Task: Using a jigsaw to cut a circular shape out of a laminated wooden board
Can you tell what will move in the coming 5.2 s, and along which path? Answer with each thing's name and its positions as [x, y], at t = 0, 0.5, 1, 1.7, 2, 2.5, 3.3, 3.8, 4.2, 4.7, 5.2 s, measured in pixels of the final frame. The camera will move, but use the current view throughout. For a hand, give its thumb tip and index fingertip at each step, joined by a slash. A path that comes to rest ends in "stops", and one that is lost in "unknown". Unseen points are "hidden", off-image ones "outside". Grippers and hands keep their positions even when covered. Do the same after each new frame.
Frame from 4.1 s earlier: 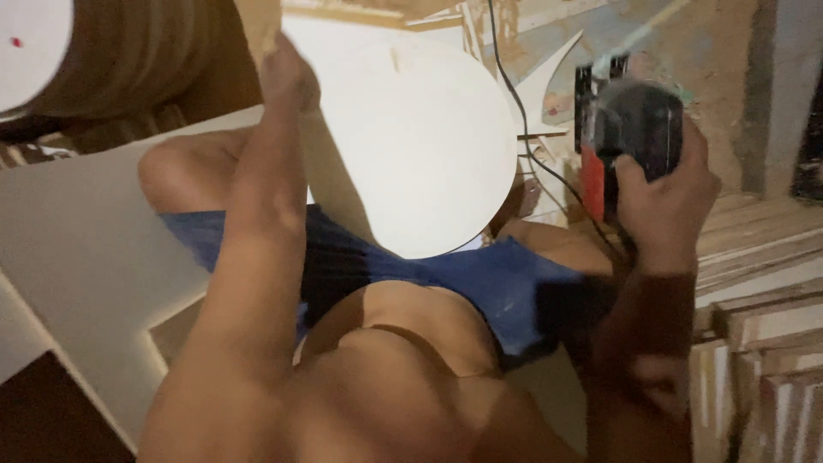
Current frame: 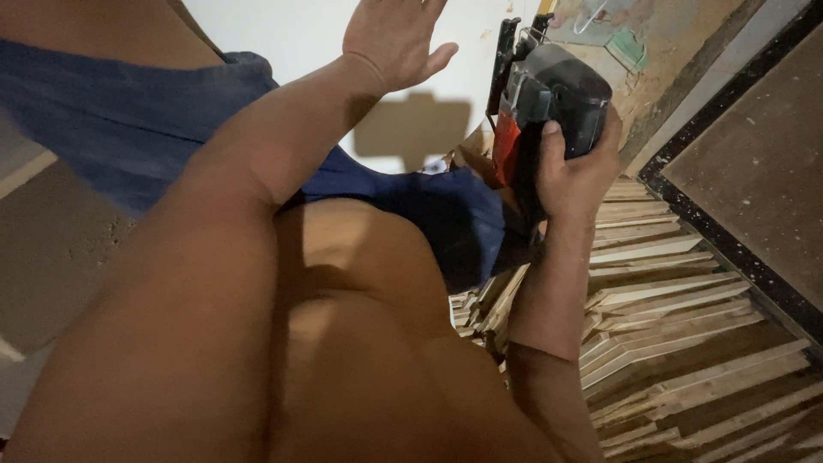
black and red jigsaw: [550, 109] [551, 101] [554, 95] [559, 80] [562, 72] [564, 59] [568, 34] [567, 18] [569, 3] outside outside
right hand: [556, 124]/[600, 98] [557, 117]/[602, 88] [563, 108]/[608, 78] [568, 95]/[612, 65] [569, 88]/[615, 56] [572, 77]/[614, 38] [573, 54]/[621, 11] [576, 43]/outside [577, 30]/outside [578, 8]/outside outside

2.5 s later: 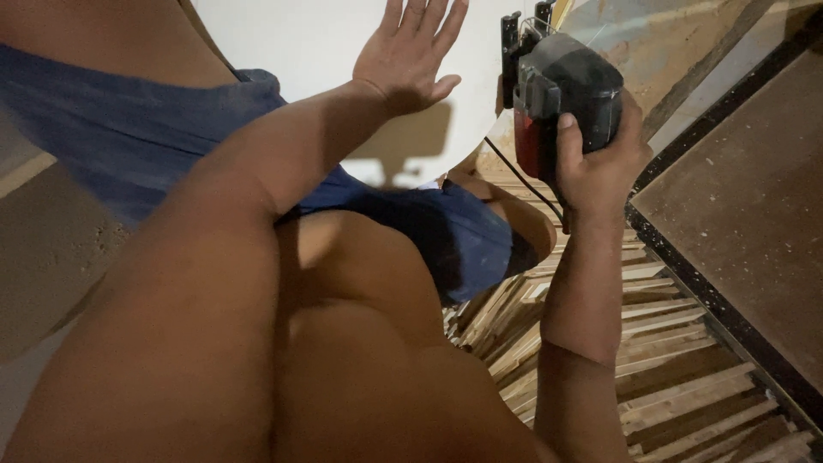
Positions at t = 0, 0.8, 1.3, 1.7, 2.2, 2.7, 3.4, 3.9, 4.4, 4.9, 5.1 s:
black and red jigsaw: [564, 100] [570, 79] [570, 65] [573, 53] [575, 34] [574, 19] [568, 2] outside outside outside outside
right hand: [571, 118]/[610, 87] [575, 98]/[619, 64] [577, 88]/[623, 47] [579, 77]/[623, 32] [582, 58]/[628, 8] [581, 47]/outside [580, 31]/outside [576, 24]/outside [568, 18]/outside [572, 6]/outside [572, 3]/outside

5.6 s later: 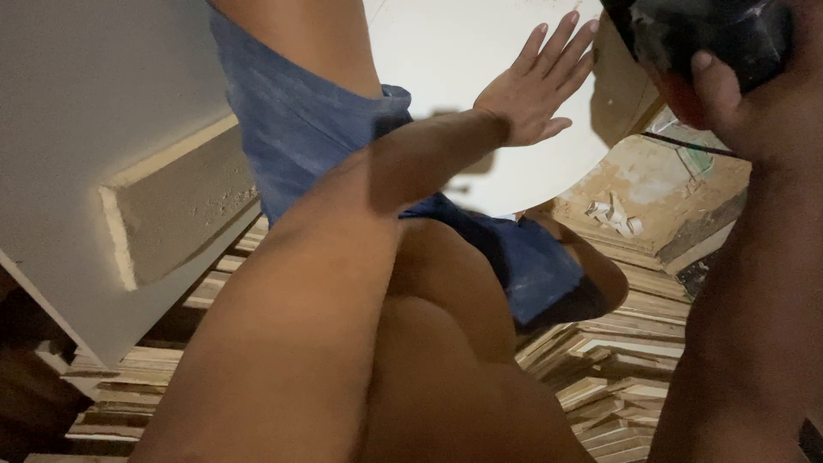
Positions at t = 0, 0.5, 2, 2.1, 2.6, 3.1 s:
black and red jigsaw: [701, 39] [701, 34] [690, 7] [693, 6] [653, 7] outside
round white laminated board: [495, 90] [500, 93] [503, 95] [503, 93] [488, 90] [482, 79]
left hand: [570, 125]/[598, 53] [573, 127]/[598, 60] [572, 135]/[597, 79] [573, 137]/[598, 79] [524, 186]/[563, 152] [519, 186]/[511, 169]
right hand: [714, 60]/outside [712, 50]/outside [701, 23]/outside [702, 23]/outside [666, 23]/outside [617, 20]/outside

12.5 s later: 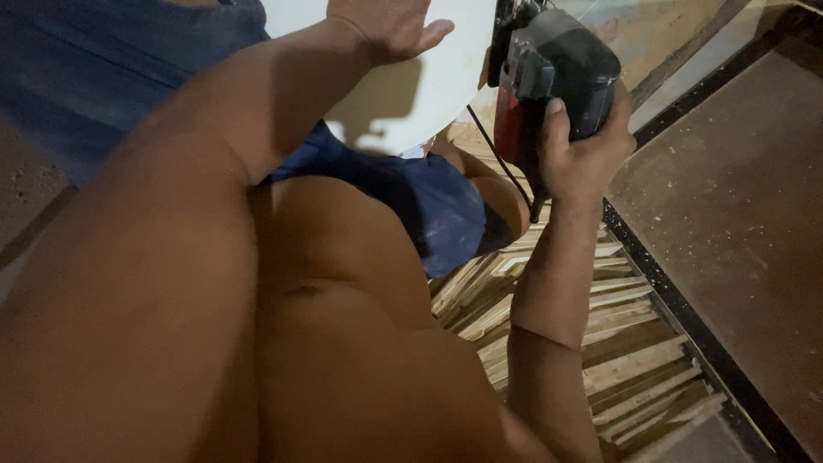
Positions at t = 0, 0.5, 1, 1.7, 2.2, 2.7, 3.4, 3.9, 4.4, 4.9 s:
black and red jigsaw: [550, 80] [557, 70] [565, 56] [570, 32] [575, 21] [578, 12] outside outside outside outside
right hand: [560, 103]/[607, 76] [564, 95]/[612, 62] [569, 82]/[618, 45] [573, 64]/[627, 20] [579, 51]/[633, 4] [582, 39]/outside [589, 25]/outside [592, 10]/outside [580, 5]/outside outside

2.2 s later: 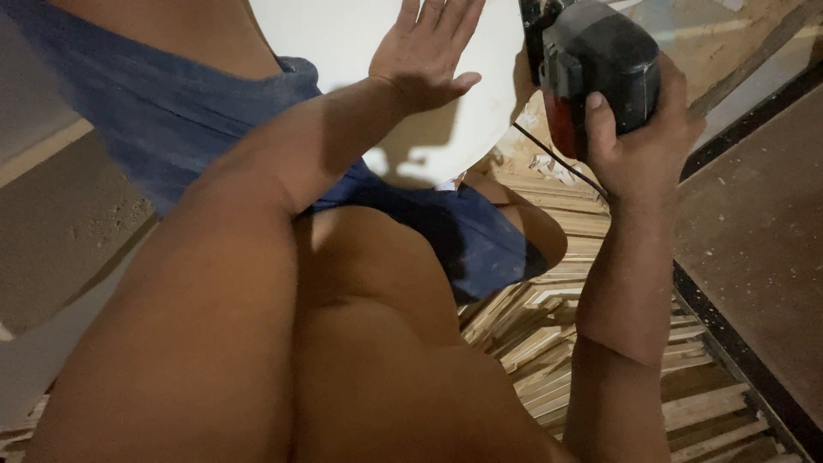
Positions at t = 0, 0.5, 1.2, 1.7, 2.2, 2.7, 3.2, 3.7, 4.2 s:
black and red jigsaw: [594, 73] [597, 66] [601, 51] [603, 41] [597, 33] [598, 28] [600, 12] [568, 101] [546, 161]
round white laminated board: [409, 69] [410, 69] [411, 69] [416, 69] [409, 59] [410, 63] [412, 62] [417, 54] [394, 111]
left hand: [476, 78]/outside [478, 79]/outside [481, 81]/outside [483, 80]/outside [479, 85]/outside [479, 85]/outside [482, 83]/outside outside outside
right hand: [599, 99]/[649, 57] [602, 88]/[651, 45] [607, 77]/[654, 25] [608, 66]/[655, 13] [598, 60]/[647, 1] [603, 47]/outside [601, 34]/outside unknown

